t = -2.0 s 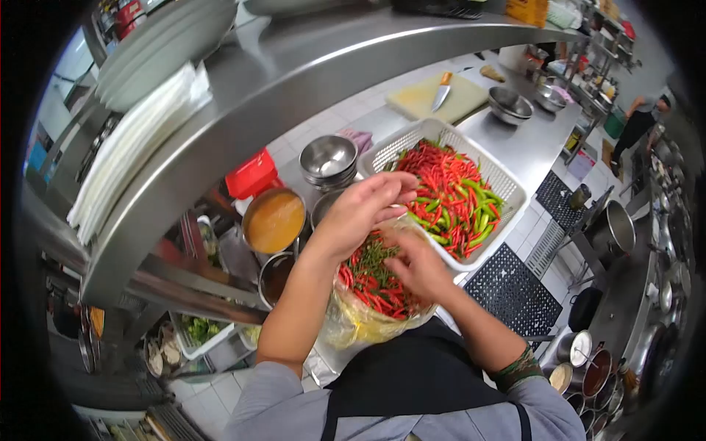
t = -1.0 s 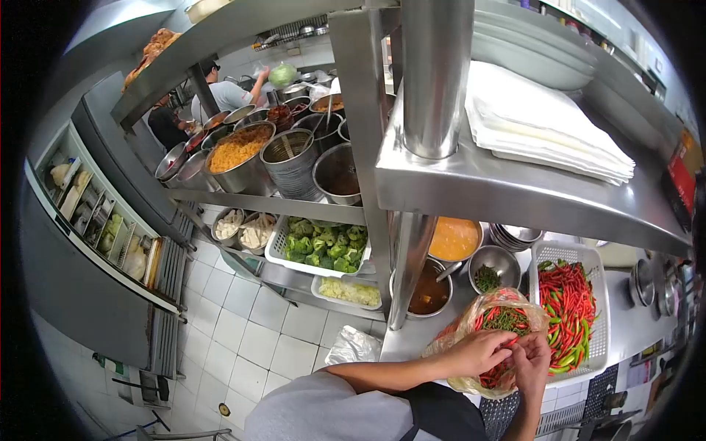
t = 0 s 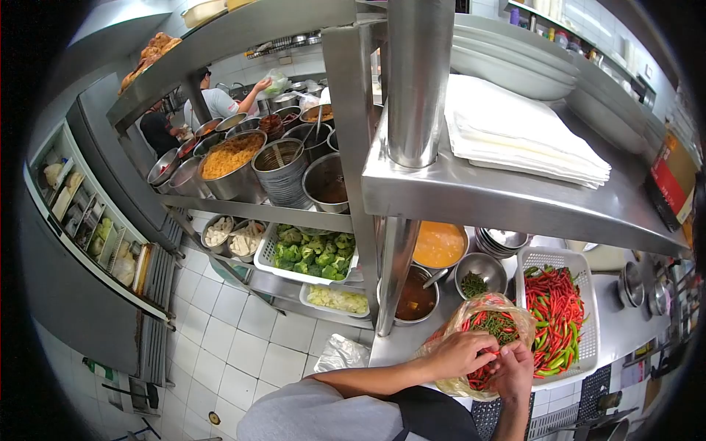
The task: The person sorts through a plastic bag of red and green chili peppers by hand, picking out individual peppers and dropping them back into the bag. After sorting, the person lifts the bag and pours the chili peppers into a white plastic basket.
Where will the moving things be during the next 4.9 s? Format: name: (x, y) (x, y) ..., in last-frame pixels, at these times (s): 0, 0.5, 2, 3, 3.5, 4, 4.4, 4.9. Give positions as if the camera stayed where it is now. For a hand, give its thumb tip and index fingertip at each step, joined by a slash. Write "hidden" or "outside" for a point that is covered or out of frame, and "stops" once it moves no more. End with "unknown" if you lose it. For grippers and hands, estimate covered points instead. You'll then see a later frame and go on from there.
handful of red chili peppers: (493, 353) (480, 334) (492, 349) (496, 341) (498, 345) (491, 344) (496, 357) (496, 355)
left hand: (494, 356)/(492, 348) (489, 337)/(486, 338) (498, 352)/(494, 355) (498, 336)/(500, 339) (501, 345)/(497, 354) (497, 340)/(493, 350) (500, 345)/(496, 360) (498, 355)/(493, 365)
right hand: (503, 348)/(505, 350) (482, 363)/(487, 358) (505, 346)/(508, 346) (518, 339)/(518, 340) (513, 339)/(510, 341) (510, 340)/(514, 339) (509, 349)/(514, 353) (505, 348)/(503, 352)

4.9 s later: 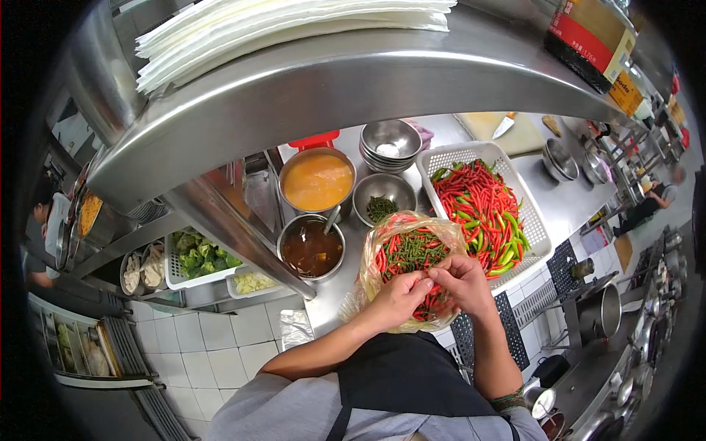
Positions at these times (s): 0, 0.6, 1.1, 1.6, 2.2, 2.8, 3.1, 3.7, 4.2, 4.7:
handful of red chili peppers: (427, 280) (395, 274) (393, 276) (424, 288) (380, 266) (398, 278) (407, 284) (424, 295) (402, 301) (386, 312)
left hand: (429, 279)/(429, 291) (395, 260)/(411, 264) (399, 247)/(409, 261) (427, 268)/(431, 286) (380, 238)/(390, 251) (436, 339)/(427, 349) (406, 281)/(408, 294) (424, 296)/(426, 307) (404, 283)/(416, 299) (401, 289)/(405, 303)
right hand: (433, 270)/(434, 274) (431, 275)/(430, 265) (438, 270)/(437, 261) (434, 275)/(439, 278) (421, 296)/(425, 283) (409, 299)/(406, 286) (429, 282)/(427, 275) (435, 285)/(435, 284) (424, 264)/(423, 251) (416, 269)/(415, 262)

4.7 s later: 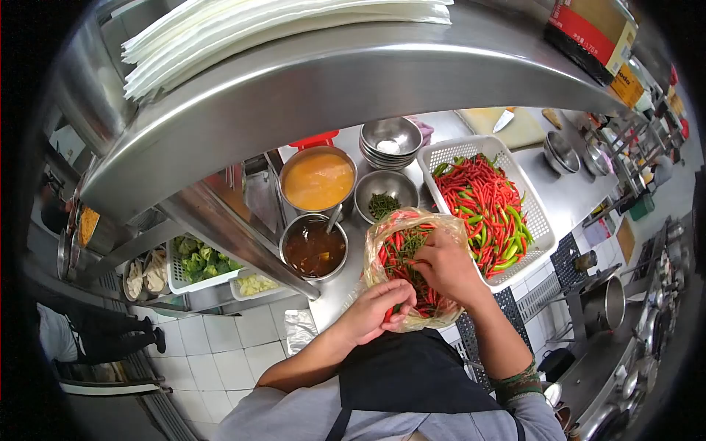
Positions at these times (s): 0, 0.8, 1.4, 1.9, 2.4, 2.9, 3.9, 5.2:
handful of red chili peppers: (392, 311) (409, 304) (386, 279) (403, 274) (384, 280) (391, 261) (398, 285) (412, 293)
left hand: (405, 287)/(410, 301) (422, 284)/(424, 293) (396, 269)/(401, 271) (412, 270)/(413, 280) (389, 271)/(396, 269) (402, 258)/(405, 256) (411, 267)/(414, 276) (420, 266)/(424, 279)
right hand: (420, 267)/(419, 260) (435, 270)/(440, 267) (430, 256)/(431, 249) (420, 267)/(422, 264) (417, 287)/(421, 279) (440, 272)/(436, 264) (445, 261)/(445, 254) (434, 250)/(438, 241)

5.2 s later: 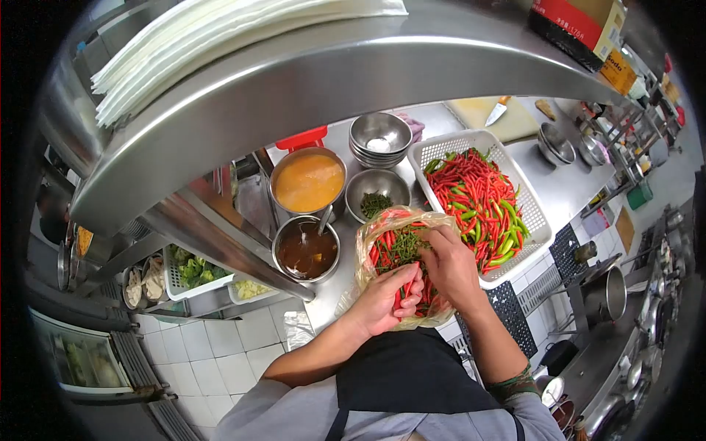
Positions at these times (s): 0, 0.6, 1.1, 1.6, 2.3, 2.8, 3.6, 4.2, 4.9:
handful of red chili peppers: (403, 292) (392, 292) (406, 287) (414, 298) (396, 274) (412, 275) (442, 298) hidden hidden
left hand: (409, 265)/(414, 278) (400, 267)/(400, 273) (406, 268)/(412, 272) (427, 300)/(426, 304) (408, 271)/(408, 273) (417, 270)/(417, 271) (441, 280)/(439, 277) (491, 173)/(485, 181) (379, 282)/(366, 263)
right hand: (423, 249)/(427, 239) (425, 288)/(428, 281) (428, 280)/(432, 277) (430, 288)/(429, 291) (425, 289)/(433, 275) (433, 262)/(433, 263) (477, 247)/(473, 221) (512, 268)/(508, 262) (424, 261)/(417, 253)

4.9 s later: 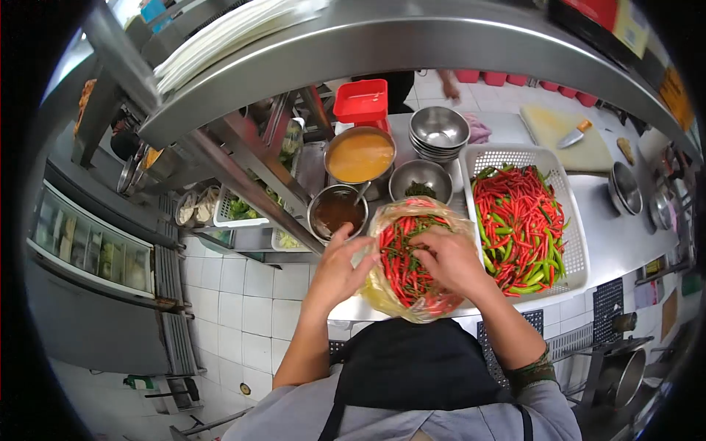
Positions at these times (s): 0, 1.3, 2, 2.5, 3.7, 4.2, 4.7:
handful of red chili peppers: hidden (388, 266) (424, 261) (372, 283) (369, 260) (399, 247) (402, 249)
left hand: (374, 257)/(370, 237) (394, 273)/(399, 260) (414, 276)/(423, 257) (373, 289)/(379, 284) (384, 258)/(388, 261) (409, 248)/(420, 246) (407, 247)/(409, 247)
right hand: (421, 252)/(419, 243) (440, 261)/(444, 246) (424, 266)/(423, 274) (386, 287)/(389, 279) (442, 264)/(439, 254) (409, 267)/(417, 269) (426, 254)/(427, 257)

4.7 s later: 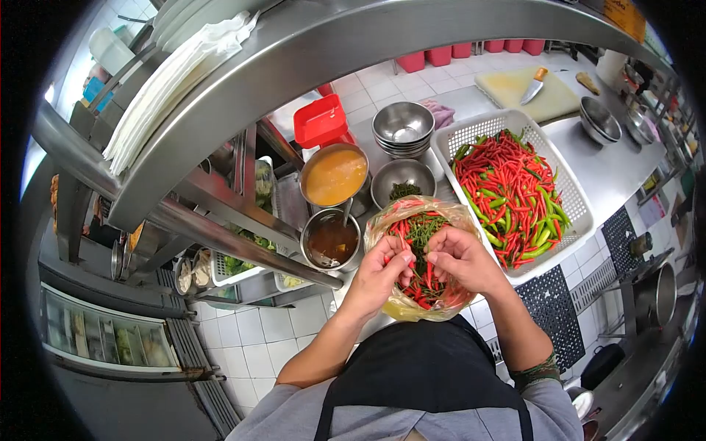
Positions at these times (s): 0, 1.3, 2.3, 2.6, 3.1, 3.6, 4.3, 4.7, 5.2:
handful of red chili peppers: (404, 256) (423, 287) (363, 273) (376, 269) (407, 291) (397, 303) (409, 292) (380, 276) (374, 279)
left hand: (408, 252)/(410, 251) (417, 251)/(439, 272) (354, 250)/(366, 260) (364, 244)/(387, 257) (413, 262)/(418, 273) (395, 272)/(408, 285) (407, 257)/(423, 280) (374, 241)/(386, 265) (375, 247)/(385, 258)
right hand: (429, 253)/(431, 255) (436, 259)/(432, 261) (422, 276)/(425, 268) (421, 280)/(428, 275) (421, 262)/(432, 265) (423, 279)/(415, 272) (418, 265)/(426, 269) (443, 233)/(446, 228) (421, 249)/(424, 243)

